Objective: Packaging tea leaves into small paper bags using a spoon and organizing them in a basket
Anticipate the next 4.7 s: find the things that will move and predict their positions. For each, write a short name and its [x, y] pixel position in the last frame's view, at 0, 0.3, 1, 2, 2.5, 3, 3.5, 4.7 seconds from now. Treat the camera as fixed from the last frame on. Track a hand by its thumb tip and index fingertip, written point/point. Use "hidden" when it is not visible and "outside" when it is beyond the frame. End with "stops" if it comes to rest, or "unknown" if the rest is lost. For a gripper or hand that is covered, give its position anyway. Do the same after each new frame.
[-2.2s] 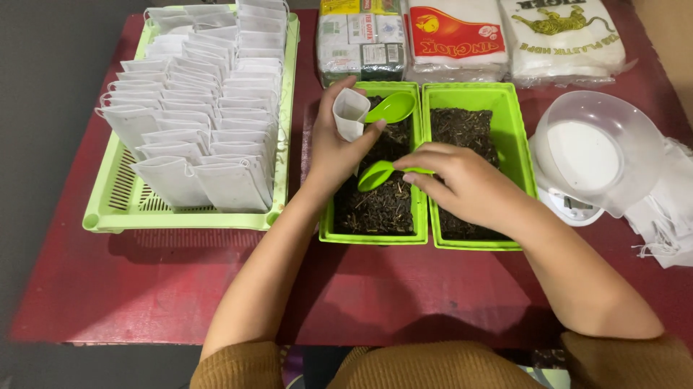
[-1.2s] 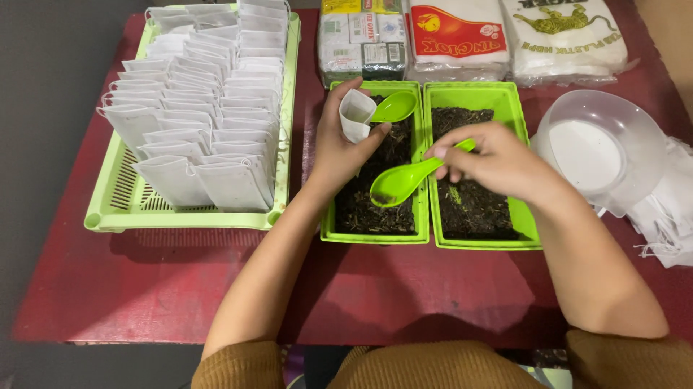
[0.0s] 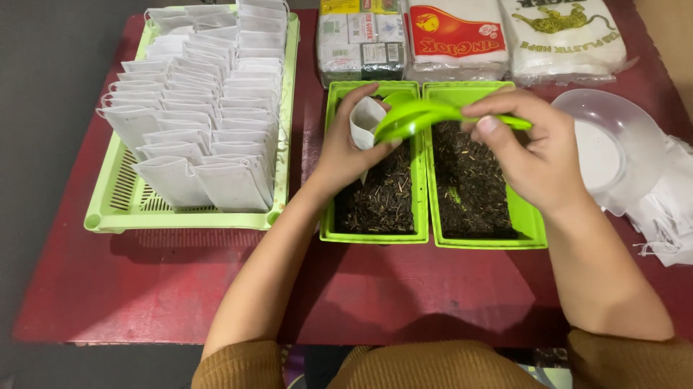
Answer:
green plastic spoon: [417, 115] [399, 190] [400, 198] [411, 185] [428, 112] [402, 104] [401, 152] [405, 162]
white paper tea bag: [366, 128] [361, 124] [363, 124] [361, 124] [373, 136] [375, 139] [353, 127] [450, 125]
left hand: [398, 141]/[378, 87] [394, 133]/[368, 82] [396, 135]/[372, 83] [393, 134]/[368, 82] [401, 153]/[384, 90] [404, 156]/[383, 85] [381, 122]/[352, 71] [425, 138]/[428, 119]
right hand: [480, 119]/[467, 113] [421, 181]/[407, 176] [415, 188]/[409, 184] [444, 153]/[431, 161] [490, 95]/[474, 103] [465, 124]/[442, 108] [448, 126]/[429, 124] [439, 157]/[432, 125]

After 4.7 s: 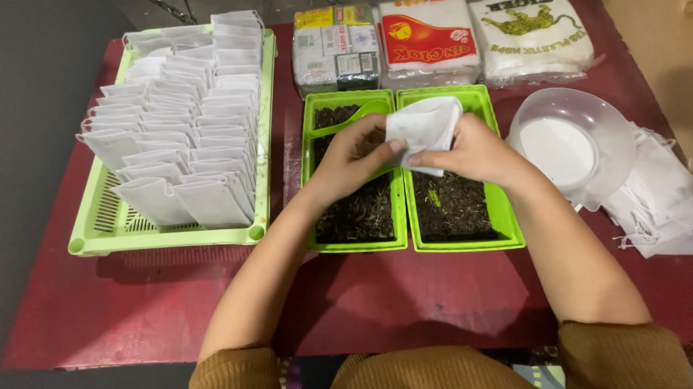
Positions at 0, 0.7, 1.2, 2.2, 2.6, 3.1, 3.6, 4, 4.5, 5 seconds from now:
white paper tea bag: [423, 132] [406, 123] [411, 139] [410, 122] [402, 134] [402, 129] [412, 136] [409, 145] [403, 135] [407, 127]
left hand: [400, 145]/[402, 127] [410, 166]/[399, 121] [402, 170]/[393, 118] [406, 163]/[397, 125] [404, 174]/[393, 133] [402, 161]/[390, 122] [402, 167]/[393, 130] [405, 166]/[398, 128] [400, 153]/[398, 135] [406, 166]/[395, 124]
right hand: [416, 164]/[407, 132] [416, 158]/[409, 136] [413, 168]/[402, 131] [419, 140]/[413, 129] [422, 145]/[414, 147] [417, 154]/[411, 137] [417, 154]/[407, 135] [422, 155]/[413, 148] [422, 150]/[416, 137] [420, 153]/[415, 138]

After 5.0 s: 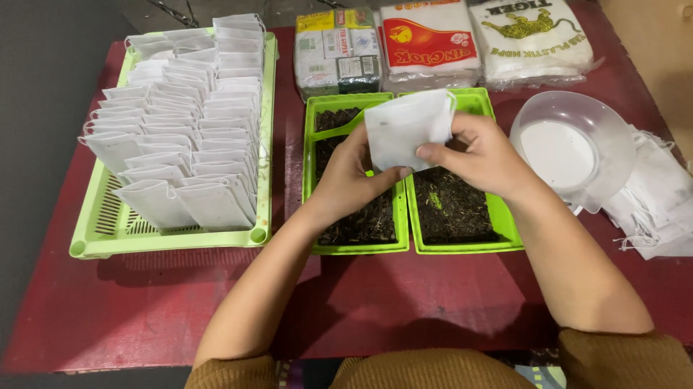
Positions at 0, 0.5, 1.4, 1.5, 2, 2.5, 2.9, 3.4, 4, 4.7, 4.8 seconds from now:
white paper tea bag: [408, 131] [417, 130] [422, 152] [411, 160] [407, 157] [407, 133] [410, 132] [429, 138] [429, 156] [432, 129] [433, 134]
left hand: [408, 170]/[396, 128] [416, 168]/[402, 129] [409, 167]/[402, 138] [413, 172]/[404, 133] [406, 165]/[397, 131] [398, 154]/[385, 130] [396, 151]/[385, 134] [407, 163]/[392, 135] [407, 167]/[407, 144] [404, 164]/[403, 130] [405, 163]/[403, 131]
right hand: [421, 156]/[417, 142] [425, 149]/[418, 137] [426, 151]/[419, 131] [427, 153]/[423, 134] [422, 152]/[427, 146] [418, 154]/[410, 140] [425, 151]/[418, 128] [427, 155]/[422, 127] [423, 162]/[425, 149] [424, 158]/[418, 134] [424, 155]/[416, 132]

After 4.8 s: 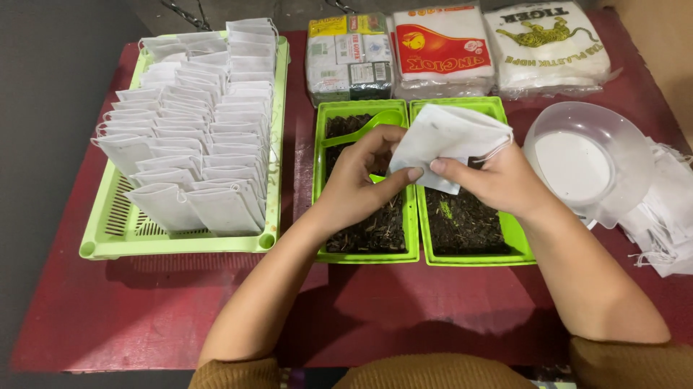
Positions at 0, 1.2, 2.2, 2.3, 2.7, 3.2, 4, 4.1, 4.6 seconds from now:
white paper tea bag: [446, 145] [438, 147] [425, 132] [417, 132] [411, 128] [418, 141] [415, 129] [423, 129] [427, 142]
left hand: [417, 174]/[415, 142] [407, 162]/[400, 152] [413, 181]/[411, 157] [411, 183]/[409, 161] [409, 178]/[407, 162] [412, 180]/[410, 162] [416, 160]/[411, 155] [413, 159]/[408, 153] [411, 168]/[407, 153]
right hand: [435, 166]/[428, 142] [429, 175]/[423, 140] [421, 191]/[412, 156] [422, 191]/[412, 158] [425, 183]/[414, 160] [429, 173]/[418, 154] [428, 165]/[412, 151] [431, 170]/[417, 152] [435, 178]/[419, 154]

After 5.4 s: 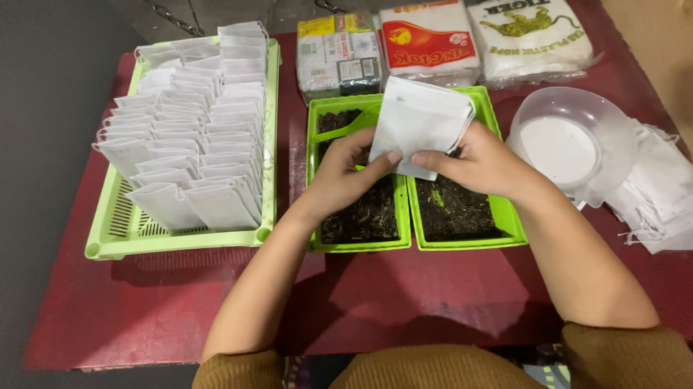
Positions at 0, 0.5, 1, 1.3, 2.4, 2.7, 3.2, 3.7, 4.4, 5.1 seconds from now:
white paper tea bag: [420, 125] [425, 130] [429, 131] [431, 133] [580, 99] [582, 109] [577, 110] [576, 113] [571, 115] [563, 119]
left hand: [397, 158]/[400, 142] [404, 160]/[399, 156] [402, 152]/[408, 147] [410, 154]/[420, 145] [528, 116]/[525, 110] [547, 124]/[543, 113] [531, 119]/[547, 87] [554, 93]/[547, 73] [565, 106]/[567, 83] [555, 88]/[555, 68]
right hand: [418, 159]/[404, 139] [418, 159]/[406, 132] [417, 157]/[408, 123] [417, 160]/[408, 133] [586, 119]/[579, 95] [587, 125]/[597, 121] [581, 123]/[593, 112] [613, 108]/[606, 108] [607, 107]/[602, 107] [639, 74]/[616, 82]

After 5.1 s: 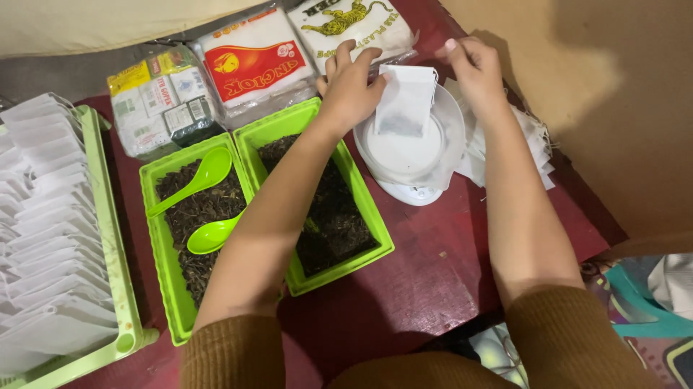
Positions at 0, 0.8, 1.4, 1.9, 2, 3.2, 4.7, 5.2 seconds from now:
white paper tea bag: [405, 102] [399, 88] [382, 97] [329, 151] [307, 165] outside outside outside
left hand: [385, 75]/[380, 54] [386, 48]/[385, 52] [364, 94]/[362, 75] [304, 131]/[310, 112] [283, 141]/[289, 116] outside outside outside
right hand: [449, 42]/[437, 53] [411, 60]/[415, 55] [392, 64]/[394, 58] [339, 128]/[341, 107] [322, 138]/[315, 125] outside outside outside

